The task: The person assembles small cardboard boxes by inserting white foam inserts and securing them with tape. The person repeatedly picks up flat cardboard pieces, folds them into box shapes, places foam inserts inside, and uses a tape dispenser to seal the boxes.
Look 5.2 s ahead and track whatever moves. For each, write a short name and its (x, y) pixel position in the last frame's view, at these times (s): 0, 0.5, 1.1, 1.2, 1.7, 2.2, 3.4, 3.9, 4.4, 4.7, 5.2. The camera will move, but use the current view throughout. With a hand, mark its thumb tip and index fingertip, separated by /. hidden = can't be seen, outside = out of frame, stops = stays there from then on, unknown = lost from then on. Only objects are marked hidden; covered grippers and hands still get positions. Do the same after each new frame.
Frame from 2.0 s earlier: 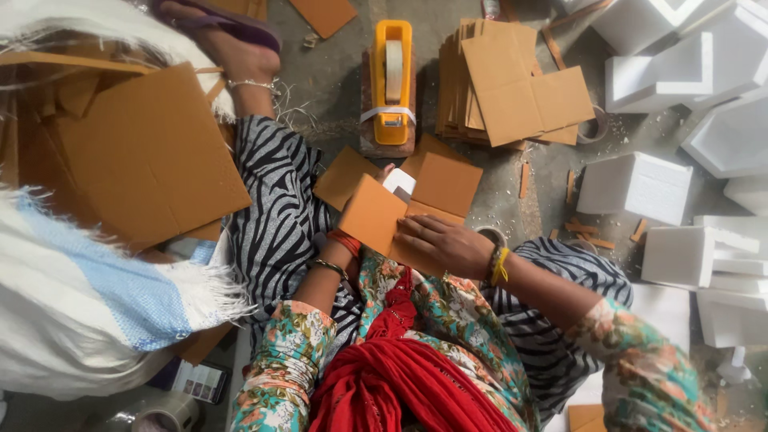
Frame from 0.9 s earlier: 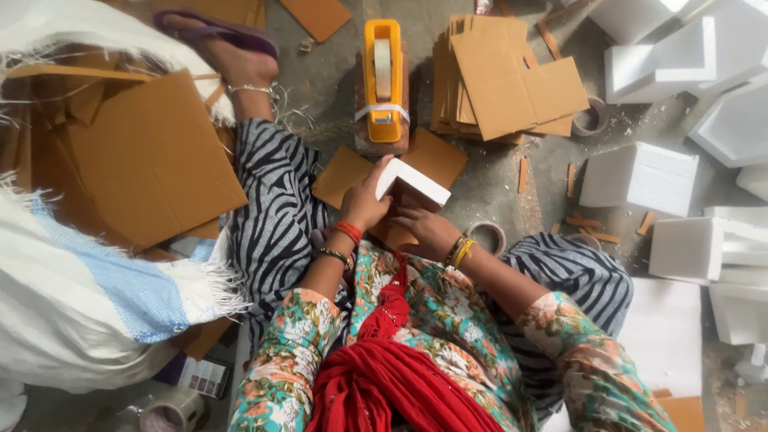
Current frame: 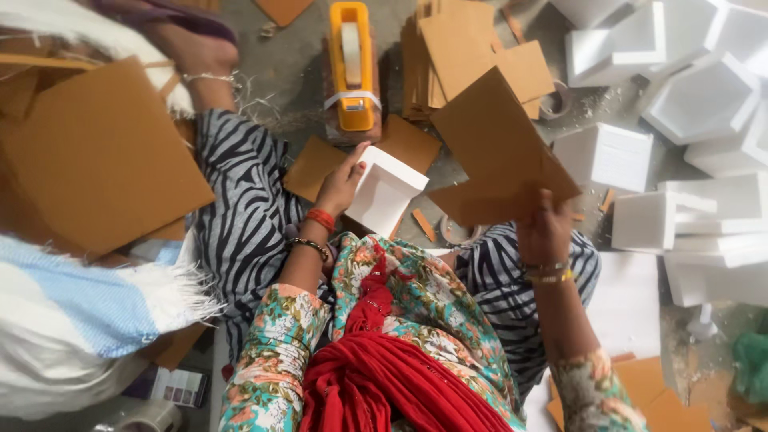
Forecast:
white foam corner insert: (384, 188) (376, 155) (377, 158) (378, 153) (372, 159) (393, 167) (389, 185) (345, 152) (347, 139) (349, 141) (363, 141)
L-shaped cardboard liner: (498, 156) (386, 183) (388, 177) (392, 174) (392, 192) (392, 199) (384, 211) (355, 186) (348, 178) (347, 181) (362, 180)
L-shaped cardboard cover: (322, 168) (322, 168) (322, 168) (322, 168) (322, 168) (322, 168) (413, 156) (361, 202) (344, 195) (337, 198) (357, 201)
left hand: (364, 162)/(366, 141) (357, 183)/(357, 166) (360, 186)/(351, 171) (361, 187)/(352, 172) (365, 162)/(368, 144) (366, 165)/(366, 144) (361, 199)/(363, 158) (347, 165)/(308, 126) (347, 144)/(337, 128) (348, 143)/(339, 127) (333, 155)/(350, 130)
right hand: (544, 198)/(548, 179) (403, 221)/(411, 212) (400, 213)/(381, 186) (399, 216)/(378, 189) (394, 220)/(374, 192) (390, 211)/(380, 200) (464, 146)/(449, 154) (373, 130)/(368, 140) (364, 67)/(370, 84) (368, 154)/(381, 172) (373, 113)/(373, 119)

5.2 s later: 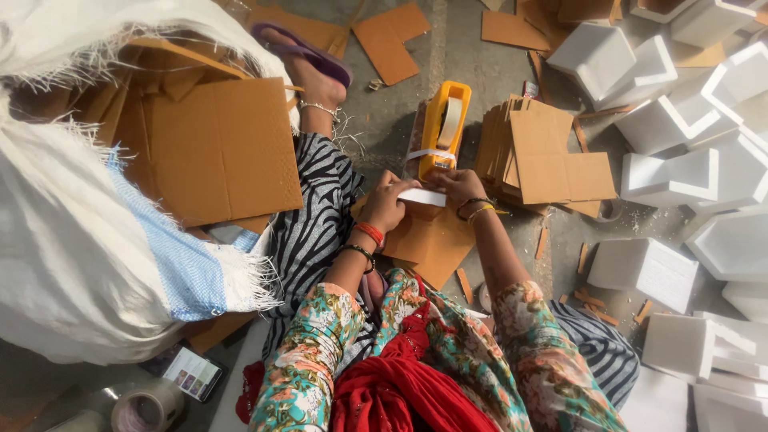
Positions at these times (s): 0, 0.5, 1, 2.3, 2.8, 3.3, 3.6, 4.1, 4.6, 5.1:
white foam corner insert: (422, 197) (427, 202) (423, 206) (432, 212) (417, 191) (423, 201) (425, 206) (426, 200) (427, 204) (449, 256)
L-shaped cardboard cover: (410, 246) (450, 204) (410, 243) (416, 243) (432, 185) (413, 245) (409, 246) (403, 245) (406, 250) (431, 233)
left hand: (397, 201)/(419, 185) (390, 208)/(411, 189) (418, 214)/(426, 194) (414, 214)/(430, 201) (402, 202)/(402, 186) (424, 203)/(425, 184) (424, 207)/(423, 195) (425, 203)/(425, 189) (416, 207)/(422, 191) (442, 253)/(453, 246)
right hand: (436, 176)/(432, 181) (451, 216)/(448, 206) (421, 218)/(427, 198) (438, 190)/(440, 193) (440, 213)/(437, 204) (430, 202)/(432, 187) (439, 143)/(439, 151) (428, 220)/(440, 215) (437, 172)/(426, 174) (462, 230)/(456, 221)

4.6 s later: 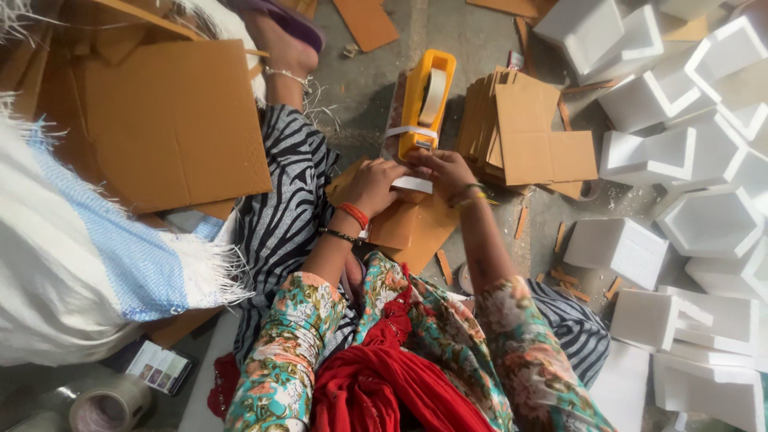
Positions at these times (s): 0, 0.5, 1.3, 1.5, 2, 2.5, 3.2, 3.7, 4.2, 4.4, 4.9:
white foam corner insert: (413, 184) (435, 238) (402, 206) (398, 195) (405, 196) (414, 177) (430, 217) hidden hidden hidden hidden
L-shaped cardboard cover: (392, 234) (419, 214) (426, 221) (420, 218) (429, 220) (429, 226) (445, 245) (530, 228) hidden hidden hidden
white foam corner insert: (616, 248) (616, 248) (616, 248) (616, 248) (616, 248) (616, 248) (616, 248) (616, 248) (616, 248) (623, 241) (439, 225)
L-shaped cardboard cover: (428, 234) (428, 234) (428, 234) (428, 234) (428, 234) (428, 234) (428, 234) (428, 234) (428, 234) (428, 234) (398, 203)
left hand: (402, 187)/(408, 171) (430, 236)/(442, 229) (407, 197)/(402, 178) (407, 192)/(401, 176) (422, 207)/(406, 179) (424, 229)/(421, 189) (432, 282)/(449, 235) (402, 252)/(404, 223) (399, 250)/(406, 230) (395, 204)/(391, 191) (374, 212)/(362, 175)
right hand: (424, 150)/(412, 152) (448, 210)/(442, 201) (430, 120)/(433, 125) (430, 173)/(429, 173) (431, 156)/(440, 166) (467, 158)/(437, 169) (443, 218)/(445, 186) (543, 187)/(539, 186) (605, 283)/(634, 231) (626, 264)/(639, 250) (461, 224)/(463, 200)

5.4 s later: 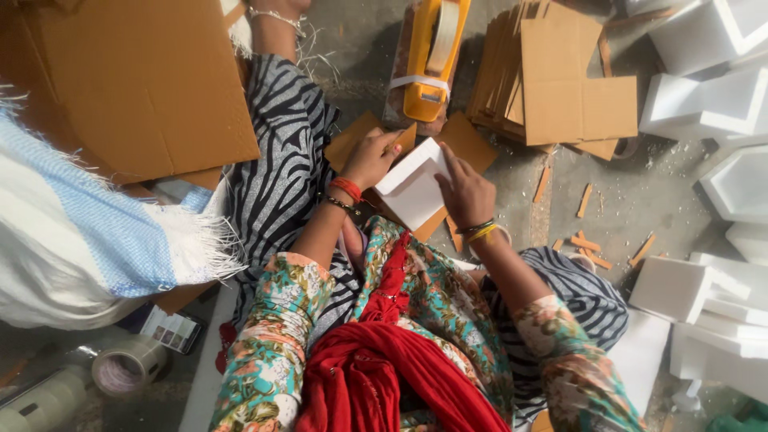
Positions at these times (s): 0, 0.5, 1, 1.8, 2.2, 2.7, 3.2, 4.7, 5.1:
white foam corner insert: (414, 184) (428, 177) (422, 159) (426, 148) (425, 143) (440, 159) (434, 175) (384, 175) (388, 175)
L-shaped cardboard liner: (570, 90) (567, 81) (490, 143) (426, 184) (422, 175) (420, 196) (422, 203) (401, 203) (407, 202)
L-shaped cardboard cover: (402, 150) (361, 146) (361, 146) (361, 146) (361, 146) (361, 146) (361, 146) (397, 237) (400, 236)
left hand: (402, 149)/(403, 134) (407, 173)/(420, 127) (414, 172)/(421, 130) (380, 195)/(376, 195) (416, 154)/(425, 124) (431, 162)/(428, 129) (405, 180)/(426, 137) (192, 311)/(130, 297) (189, 299)/(142, 291)
right hand: (437, 174)/(446, 141) (509, 155)/(543, 85) (552, 157)/(564, 137) (433, 223)/(413, 192) (426, 215)/(408, 189) (421, 234)/(414, 183) (540, 165)/(519, 163) (414, 157)/(402, 132) (413, 158)/(405, 129)

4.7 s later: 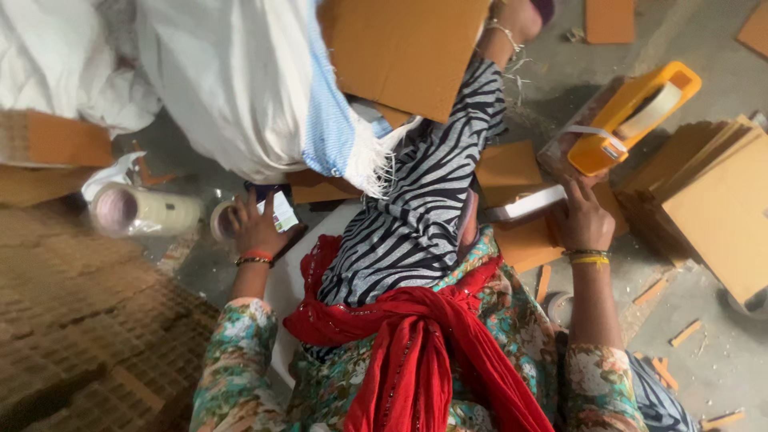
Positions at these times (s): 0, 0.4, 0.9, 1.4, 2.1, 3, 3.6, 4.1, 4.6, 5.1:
white foam corner insert: (530, 202) (534, 203) (531, 199) (541, 191) (560, 202) (555, 191) (553, 198) stops
L-shaped cardboard cover: (528, 248) (531, 249) (535, 243) (520, 242) (530, 228) (533, 228) (537, 236) (547, 234) (534, 230) (542, 224)
left hand: (302, 228)/(271, 191) (304, 218)/(277, 193) (386, 220)/(370, 220) (535, 218)/(566, 160) (545, 206)/(558, 176) (538, 195)/(559, 176) (532, 198)/(561, 181) (545, 212)/(566, 186) (541, 205)/(563, 186) (556, 208)/(570, 185)
right hand: (557, 204)/(560, 178) (555, 204)/(563, 178) (556, 202)/(562, 176) (532, 194)/(558, 172) (541, 216)/(554, 206) (542, 227)/(559, 230) (534, 229)/(538, 223) (544, 223)/(554, 214) (538, 219)/(581, 203) (539, 221)/(550, 206)

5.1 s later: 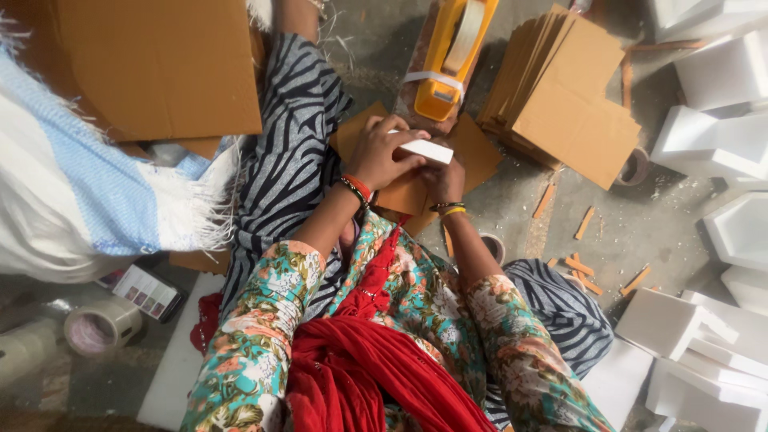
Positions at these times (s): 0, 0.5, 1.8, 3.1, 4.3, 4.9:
white foam corner insert: (425, 150) (427, 144) (440, 156) (420, 154) (427, 192) (410, 151)
L-shaped cardboard liner: (408, 186) (410, 180) (420, 190) (393, 192) hidden (393, 191)
L-shaped cardboard cover: (404, 198) (406, 194) (415, 202) (391, 203) (409, 179) (388, 204)
left hand: (421, 165)/(425, 136) (416, 152)/(421, 132) (414, 158)/(436, 146) (408, 163)/(421, 143) (406, 181)/(428, 184) (410, 158)/(414, 123)
right hand: (420, 173)/(424, 155) (438, 154)/(444, 139) (451, 135)/(448, 139) (463, 80)/(459, 89) (448, 164)/(446, 148) (420, 171)/(433, 145)

